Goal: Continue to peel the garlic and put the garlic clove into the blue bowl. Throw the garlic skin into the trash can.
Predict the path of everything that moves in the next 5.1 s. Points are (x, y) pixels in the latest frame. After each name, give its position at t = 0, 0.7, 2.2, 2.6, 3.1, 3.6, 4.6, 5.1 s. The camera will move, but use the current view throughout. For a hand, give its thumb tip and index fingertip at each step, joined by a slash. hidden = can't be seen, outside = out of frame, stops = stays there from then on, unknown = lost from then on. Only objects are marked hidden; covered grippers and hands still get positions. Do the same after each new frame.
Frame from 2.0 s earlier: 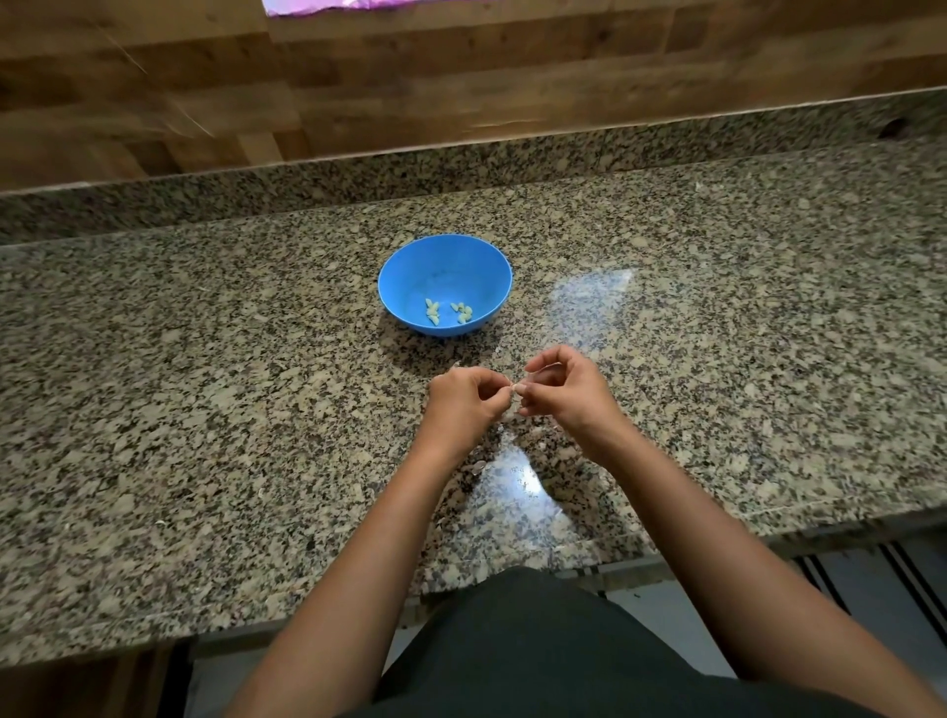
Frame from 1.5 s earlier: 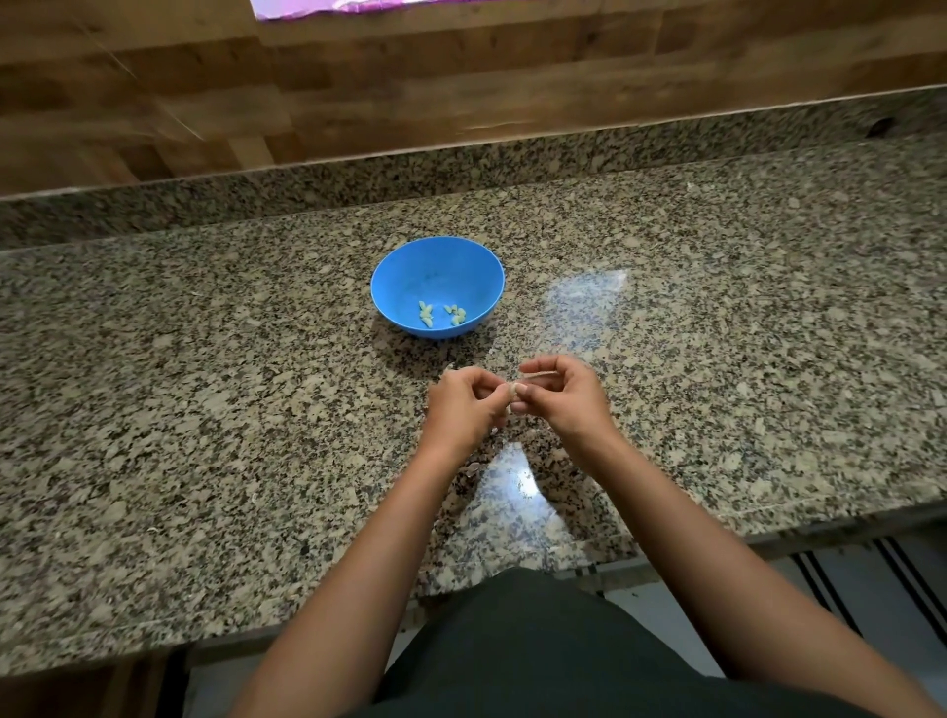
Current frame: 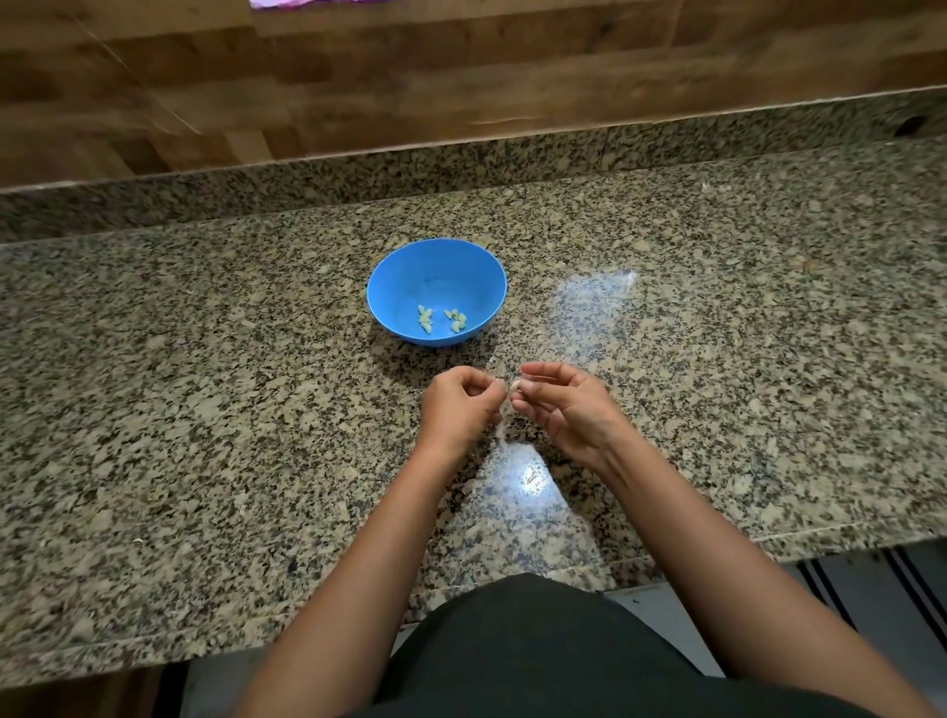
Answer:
papery garlic skin scraps: hidden hidden (440, 427) (437, 450) (447, 465) (258, 609) outside hidden
left hand: (504, 384)/(500, 389) (513, 378)/(512, 382) (439, 430)/(438, 424) (430, 449)/(431, 437) (439, 461)/(447, 450) (253, 605)/(255, 600) outside outside
right hand: (521, 389)/(520, 372) (524, 389)/(517, 374) (455, 431)/(501, 365) (471, 439)/(467, 408) (486, 453)/(475, 446) (321, 601)/(305, 594) outside outside

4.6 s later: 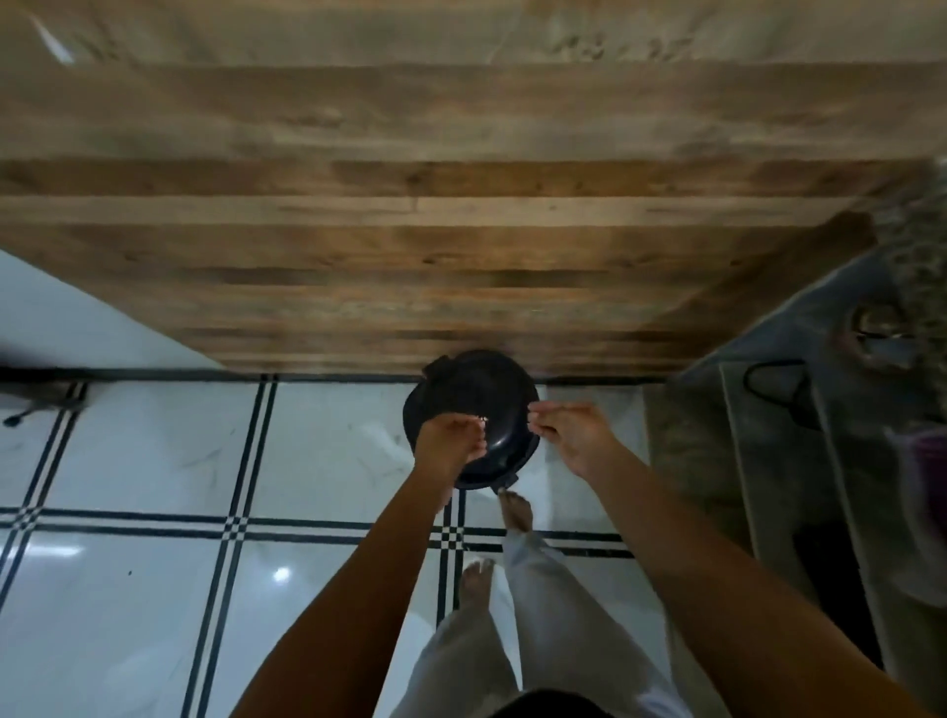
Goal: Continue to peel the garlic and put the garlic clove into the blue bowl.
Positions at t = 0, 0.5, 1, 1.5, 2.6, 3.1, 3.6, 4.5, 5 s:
left hand: (478, 434)/(485, 431) (477, 377)/(491, 391) (512, 343)/(520, 347) outside outside outside outside outside outside
right hand: (532, 423)/(527, 414) (476, 382)/(473, 398) (563, 352)/(554, 352) outside outside unknown

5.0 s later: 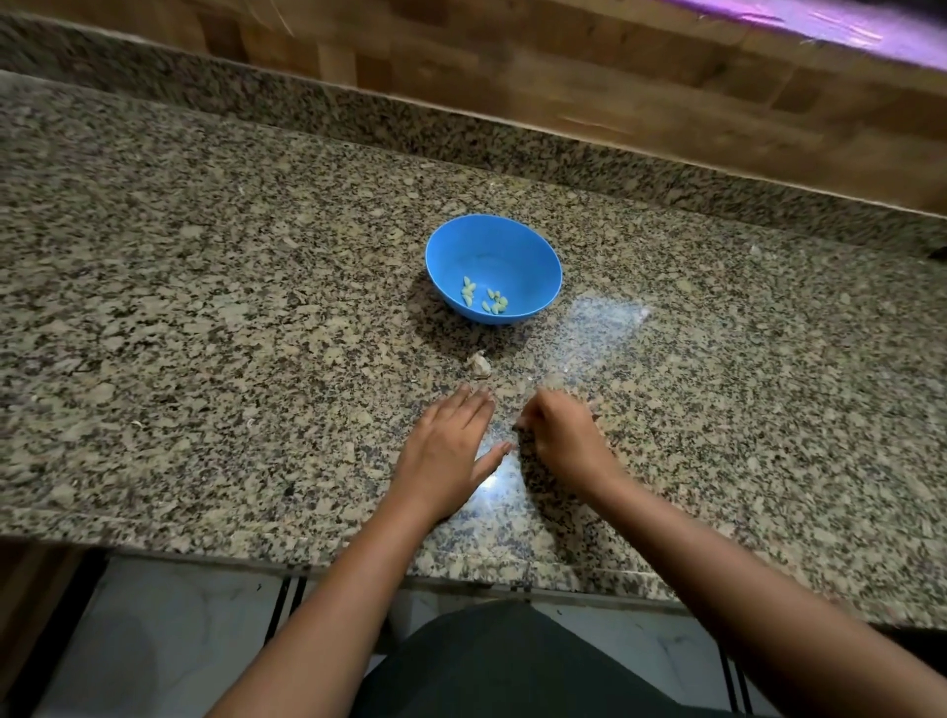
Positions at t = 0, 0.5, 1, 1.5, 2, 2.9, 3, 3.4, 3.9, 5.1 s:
small garlic clove: (519, 425) (524, 393) (527, 390) (533, 384) (527, 378) (534, 378) (527, 376) (523, 394) (528, 395) (534, 400)
left hand: (508, 436)/(494, 385) (522, 383)/(519, 401) (521, 371)/(519, 390) (530, 392)/(534, 385) (522, 382)/(533, 379) (530, 385)/(534, 378) (523, 383)/(529, 374) (514, 392)/(526, 384) (521, 398)/(532, 391) (532, 400)/(528, 393)
right hand: (526, 419)/(523, 423) (529, 399)/(545, 376) (537, 400)/(544, 387) (543, 388)/(555, 375) (538, 380)/(558, 369) (541, 378)/(564, 366) (543, 379)/(572, 362) (528, 397)/(531, 406) (537, 396)/(532, 402) (540, 402)/(532, 405)

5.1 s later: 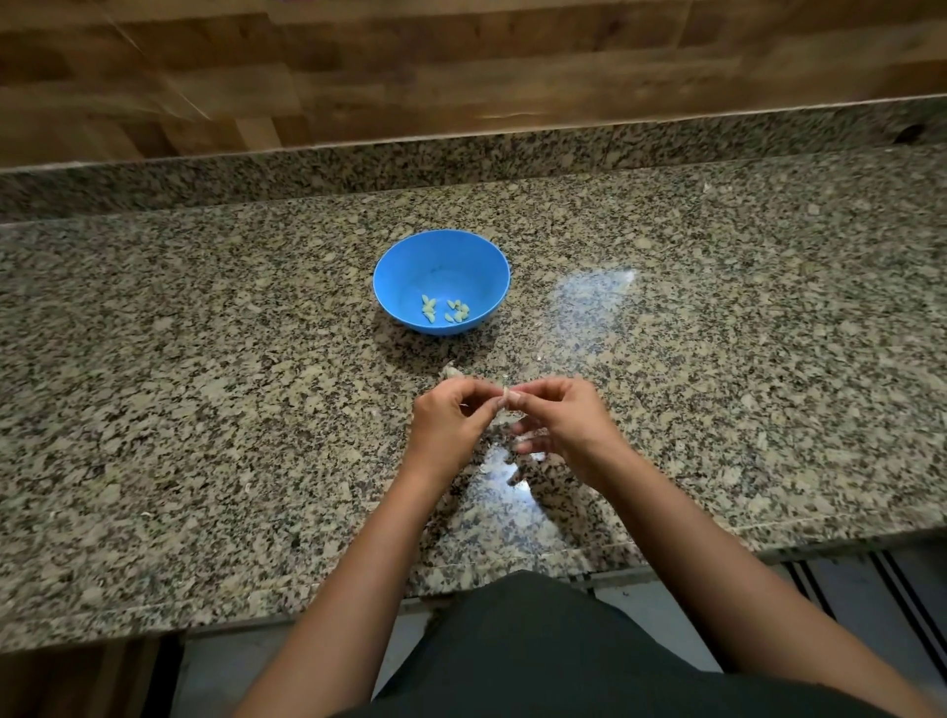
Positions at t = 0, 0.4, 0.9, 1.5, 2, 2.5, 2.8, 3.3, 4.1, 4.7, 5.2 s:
small garlic clove: (505, 397) (508, 389) (503, 383) (501, 384) (504, 386) (510, 387) (511, 387) (513, 390) (510, 386) stops
left hand: (503, 397)/(499, 391) (505, 387)/(505, 386) (501, 382)/(503, 384) (502, 380)/(498, 387) (494, 382)/(494, 377) (506, 389)/(507, 375) (507, 393)/(506, 378) (504, 389)/(503, 384) (508, 380)/(490, 366) (511, 386)/(487, 369) (502, 378)/(510, 372)
right hand: (509, 397)/(504, 402) (507, 390)/(505, 392) (503, 382)/(502, 389) (502, 386)/(497, 387) (508, 385)/(502, 389) (511, 384)/(505, 396) (512, 386)/(504, 399) (507, 389)/(503, 405) (509, 387)/(506, 393) (512, 383)/(504, 393) (519, 376)/(506, 390)

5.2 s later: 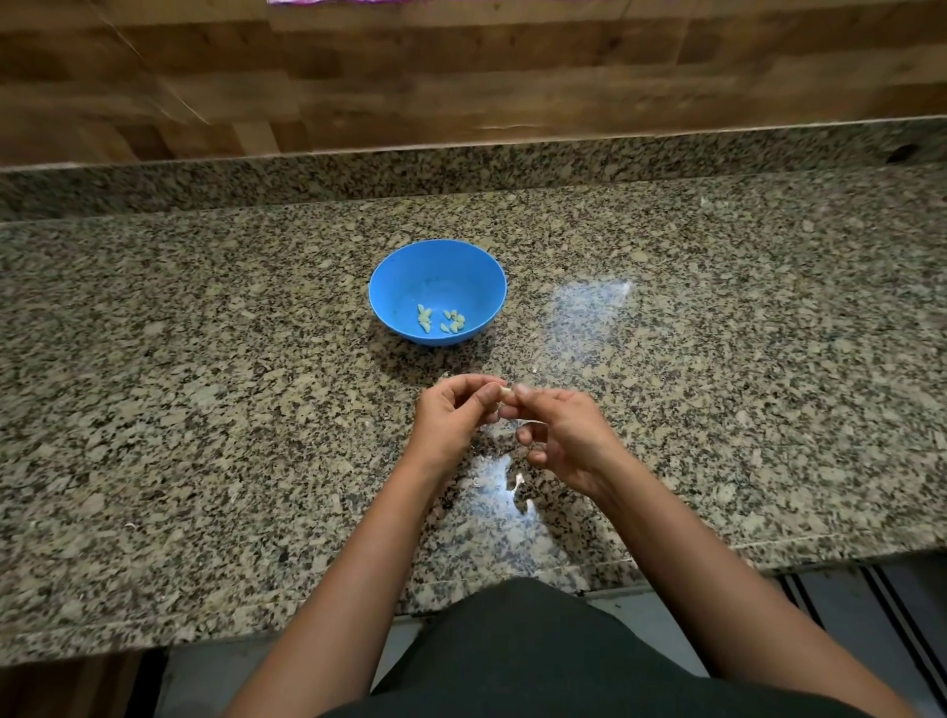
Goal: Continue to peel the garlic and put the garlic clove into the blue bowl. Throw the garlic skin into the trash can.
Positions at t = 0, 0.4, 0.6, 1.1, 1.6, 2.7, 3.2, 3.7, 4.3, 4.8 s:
small garlic clove: (506, 392) (507, 388) (541, 376) (543, 366) stops
papery garlic skin scraps: hidden hidden (494, 395) (472, 412) (455, 408) (445, 437) (462, 471) (419, 489) outside outside
left hand: (497, 391)/(505, 385) (501, 395)/(505, 381) (488, 399)/(497, 386) (466, 411)/(471, 395) (450, 410)/(459, 391) (437, 448)/(440, 415) (462, 473)/(439, 416) (405, 497)/(410, 480) outside outside
right hand: (514, 390)/(500, 403) (512, 391)/(511, 393) (542, 374)/(539, 372) (492, 416)/(523, 366) (461, 418)/(496, 366) (460, 459)/(452, 429) (467, 488)/(463, 465) (436, 484)/(424, 481) outside outside

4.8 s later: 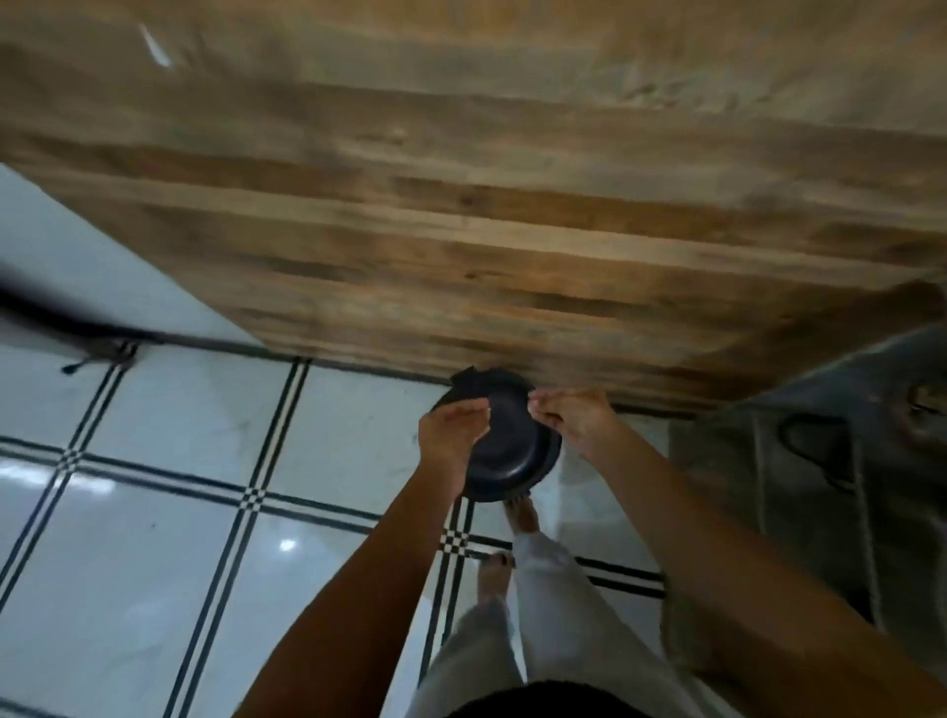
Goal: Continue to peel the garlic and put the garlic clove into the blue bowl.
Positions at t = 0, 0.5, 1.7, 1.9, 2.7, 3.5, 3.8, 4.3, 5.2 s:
left hand: (482, 423)/(488, 407) (505, 412)/(505, 410) outside outside outside outside outside unknown
right hand: (530, 409)/(525, 404) (526, 397)/(521, 395) outside outside unknown

